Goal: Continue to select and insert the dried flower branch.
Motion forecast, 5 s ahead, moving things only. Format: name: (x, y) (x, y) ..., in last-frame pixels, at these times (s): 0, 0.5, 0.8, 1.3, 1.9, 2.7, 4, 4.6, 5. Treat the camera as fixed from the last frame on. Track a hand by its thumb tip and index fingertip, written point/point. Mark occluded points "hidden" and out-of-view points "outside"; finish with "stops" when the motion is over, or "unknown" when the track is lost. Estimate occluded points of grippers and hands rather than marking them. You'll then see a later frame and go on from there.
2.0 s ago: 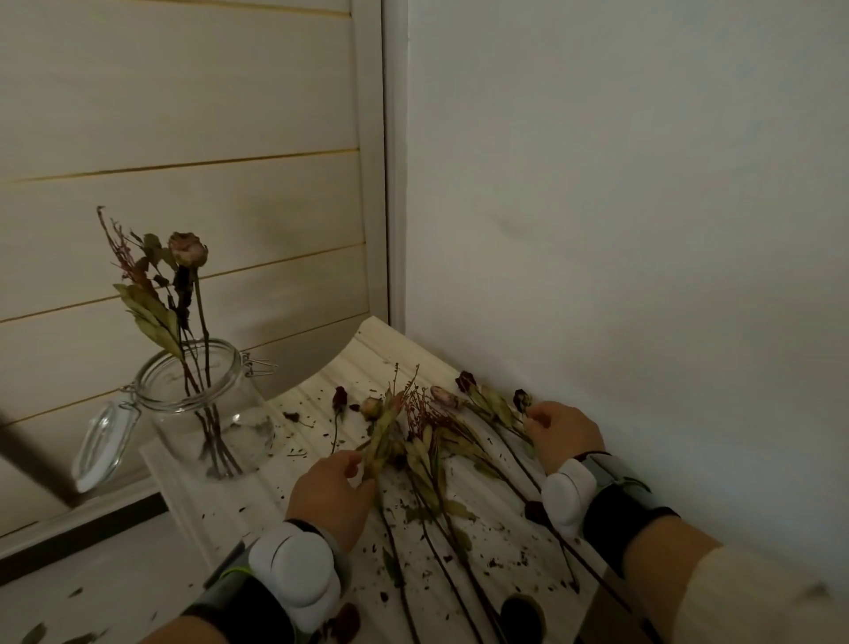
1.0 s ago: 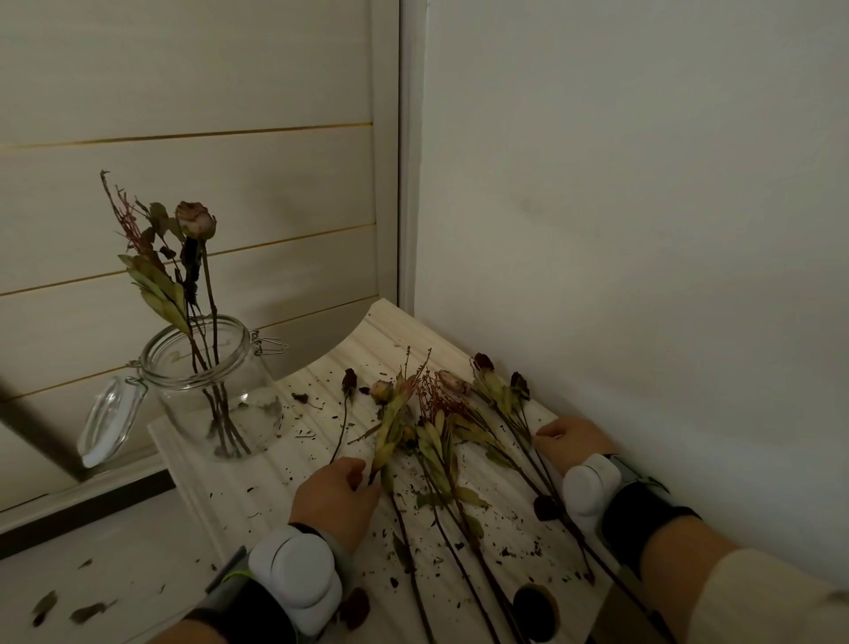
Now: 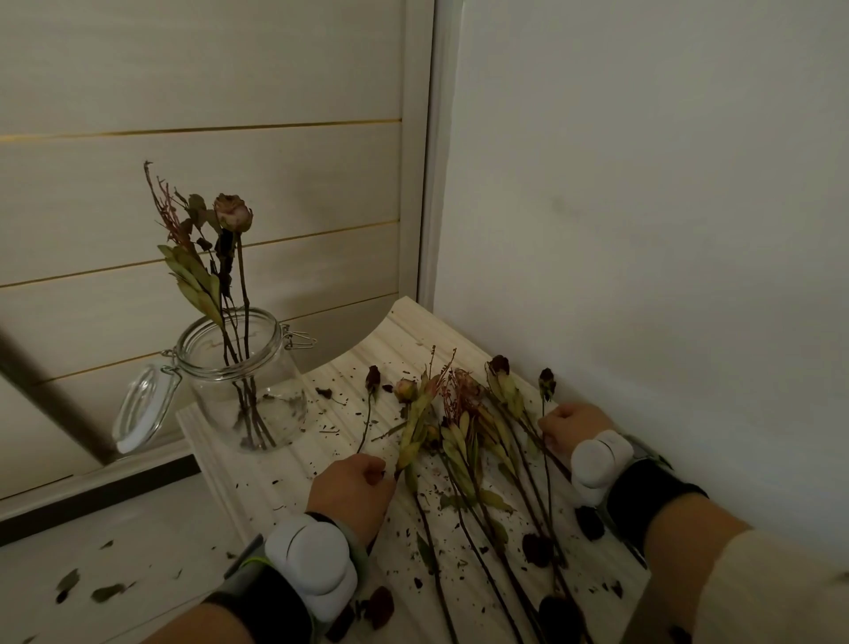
dark dried rose with thin stem: (547, 451) (558, 387) (536, 385) (522, 377) (417, 243) (226, 212) (270, 312) stops
left hand: (388, 463)/(380, 449) (384, 458)/(379, 445) (384, 461)/(383, 447) (388, 448)/(397, 443) (312, 346)/(325, 345) (194, 337)/(165, 304) (241, 362)/(193, 314) (240, 358)/(190, 312) (251, 349)/(197, 296)
right hand: (548, 420)/(546, 434) (560, 362)/(557, 363) (534, 364)/(535, 361) (526, 343)/(525, 339) (430, 208)/(426, 202) (246, 189)/(230, 180) (268, 306)/(275, 310) (281, 287)/(292, 290) (358, 292)/(364, 296)

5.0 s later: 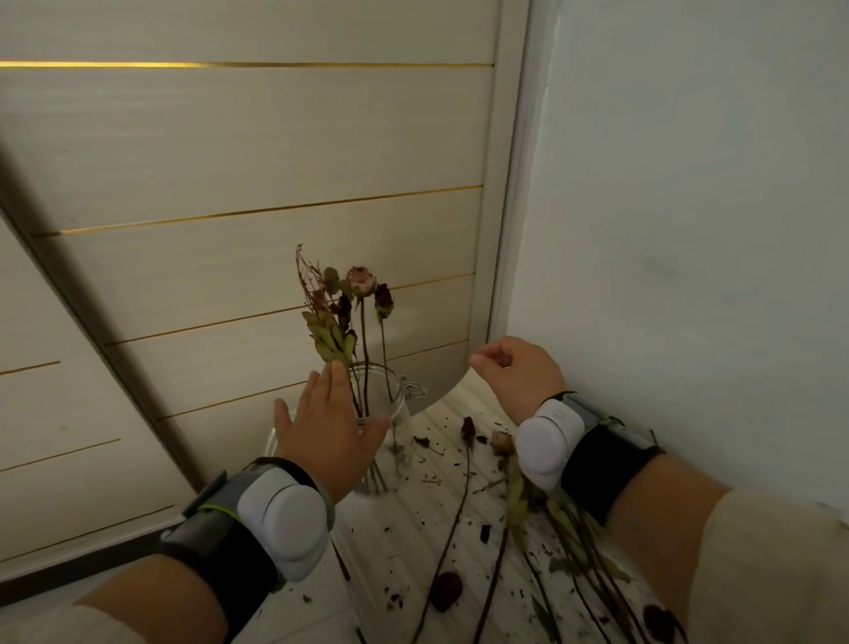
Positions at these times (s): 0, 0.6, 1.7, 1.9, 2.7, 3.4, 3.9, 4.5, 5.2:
leafy dried branch with pink tip: (515, 507) (515, 507) (513, 497) (510, 495) (503, 410) (344, 236) (292, 263) (324, 336) (331, 357)
left hand: (383, 404)/(335, 354) (508, 441)/(486, 386) (512, 530)/(506, 533) (508, 522)/(505, 524) (512, 445)/(501, 437) (367, 276)/(362, 284) (322, 303)/(314, 303) (335, 370)/(324, 370) (342, 392)/(333, 390)
right hand: (474, 351)/(475, 354) (574, 419)/(572, 418) (557, 494)/(569, 456) (559, 499)/(570, 465) (557, 484)/(571, 450) (443, 405)/(436, 366) (397, 414)/(387, 373) (392, 407)/(386, 373) (391, 354)/(389, 334)

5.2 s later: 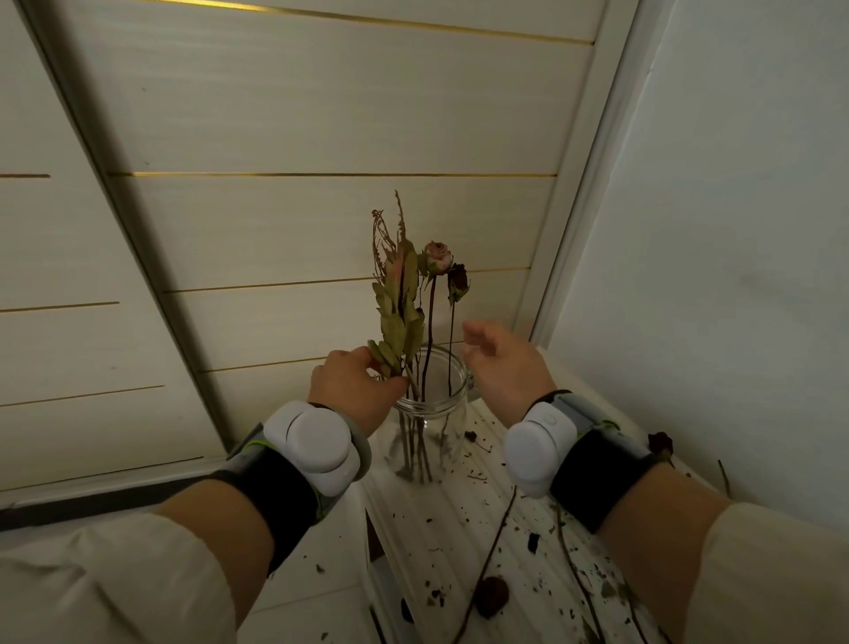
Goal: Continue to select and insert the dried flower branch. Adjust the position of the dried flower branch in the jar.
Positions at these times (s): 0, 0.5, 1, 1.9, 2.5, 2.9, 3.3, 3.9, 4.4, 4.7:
dark dried rose with thin stem: (450, 352) (450, 352) (450, 352) (468, 365) (467, 372) stops
leafy dried branch with pink tip: (397, 335) (410, 347) (407, 332) (418, 327) (405, 334) (415, 337) stops
dark red rose with curved stem: (497, 538) (497, 538) (497, 538) (497, 538) (497, 538) (497, 538) (497, 538) (497, 538) (497, 538) (508, 522)
left hand: (405, 372)/(394, 369) (404, 365)/(392, 365) (436, 348)/(381, 297) (422, 326)/(416, 305) (417, 323)/(395, 325) (411, 271)/(392, 270) (533, 315)/(530, 305) (562, 490)/(555, 477) (514, 517)/(504, 504) (499, 515)/(485, 504)
right hand: (464, 340)/(461, 319) (462, 368)/(456, 349) (453, 348)/(461, 324) (455, 347)/(453, 342) (462, 362)/(466, 359) (532, 355)/(528, 352) (634, 408)/(621, 387) (684, 502)/(672, 474) (649, 528)/(645, 497) (642, 530)/(641, 496)

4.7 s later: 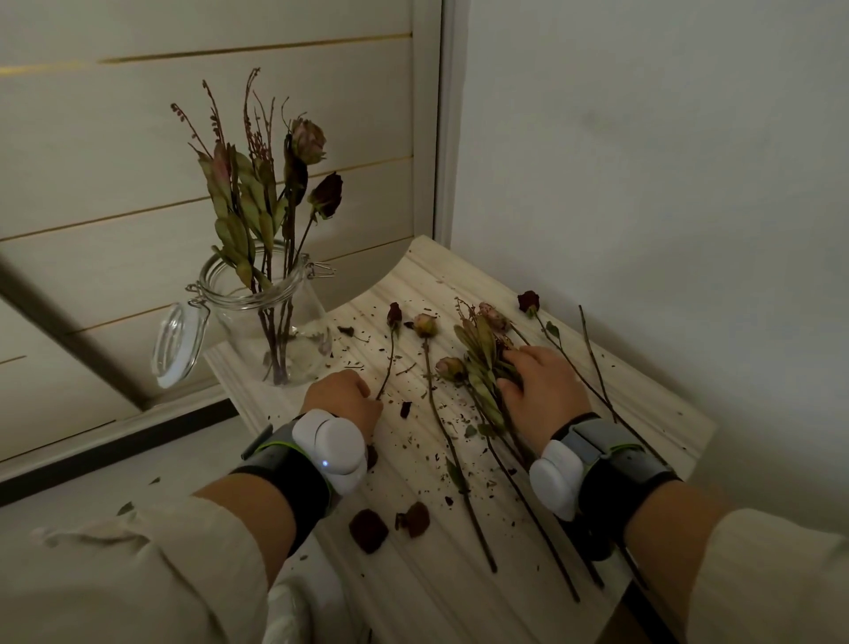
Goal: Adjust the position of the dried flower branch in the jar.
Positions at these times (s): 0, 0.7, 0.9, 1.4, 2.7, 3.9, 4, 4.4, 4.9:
dark red rose with curved stem: (377, 397) (377, 396) (372, 387) (403, 310) (144, 168) (275, 228) (275, 222) (280, 234) (272, 244)
left hand: (374, 395)/(364, 389) (373, 397)/(372, 406) (371, 384)/(369, 394) (398, 307)/(400, 307) (175, 178)/(163, 175) (272, 211)/(277, 219) (269, 202)/(275, 214) (275, 219)/(277, 232) (261, 201)/(268, 211)
right hand: (499, 376)/(503, 349) (496, 379)/(501, 350) (493, 379)/(500, 349) (486, 362)/(497, 330) (331, 287)/(344, 254) (349, 301)/(360, 269) (349, 298)/(365, 269) (366, 306)/(373, 272) (459, 293)/(467, 267)

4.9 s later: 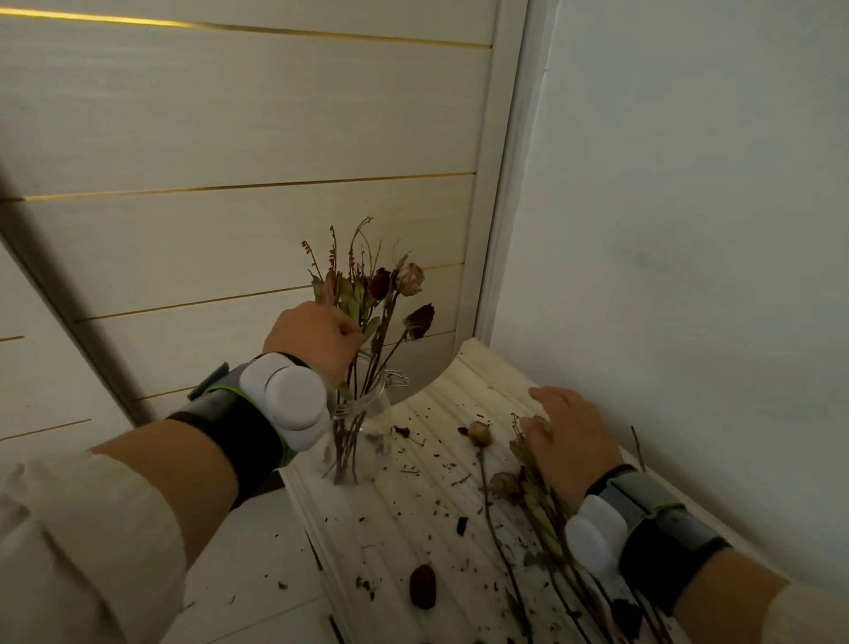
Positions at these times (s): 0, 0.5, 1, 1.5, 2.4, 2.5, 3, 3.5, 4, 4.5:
bare dried stem: (639, 454) (639, 454) (639, 454) (688, 538) (654, 482) (651, 475) (581, 344) (454, 209) (354, 245) (340, 311)
left hand: (357, 321)/(359, 327) (424, 304)/(429, 310) (514, 470)/(510, 470) (517, 516)/(505, 502) (502, 511)/(493, 500) (499, 508)/(490, 497) (453, 412)/(454, 402) (354, 365)/(290, 314) (360, 401)/(299, 341) (359, 401)/(311, 350)
right hand: (523, 413)/(528, 386) (597, 440)/(600, 417) (659, 482)/(660, 463) (663, 506)/(668, 513) (652, 457)/(634, 460) (637, 454)/(619, 446) (560, 334)/(550, 332) (452, 225)/(444, 220) (364, 249)/(359, 253) (347, 301)/(357, 315)

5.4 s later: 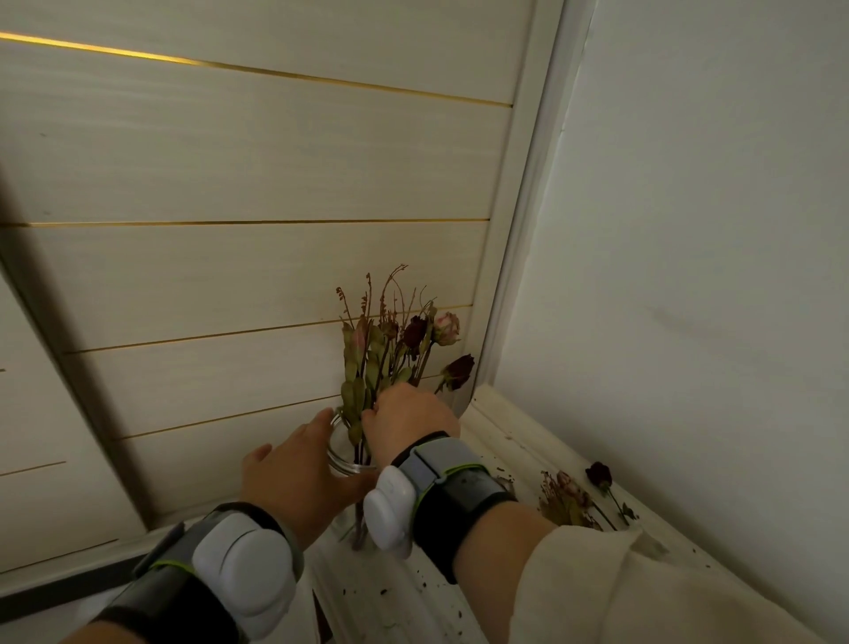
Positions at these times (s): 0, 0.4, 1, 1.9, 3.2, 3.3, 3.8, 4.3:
small red rose with long stem: (624, 511) (624, 511) (624, 511) hidden (679, 584) (676, 583) (659, 590) (649, 594)
yellow dried rose: (541, 637) (541, 637) (541, 637) (541, 637) (541, 637) (541, 637) outside outside
left hand: (378, 455)/(335, 393) (386, 459)/(339, 394) (394, 458)/(324, 382) (570, 477)/(495, 379) (565, 612)/(525, 574) (561, 611)/(523, 576) (553, 618)/(520, 593) (538, 612)/(545, 614)
right hand: (373, 400)/(382, 414) (366, 391)/(394, 410) (386, 391)/(389, 398) (557, 424)/(547, 427) (683, 566)/(675, 553) (680, 569)/(677, 559) (671, 584)/(657, 574) (656, 594)/(647, 586)

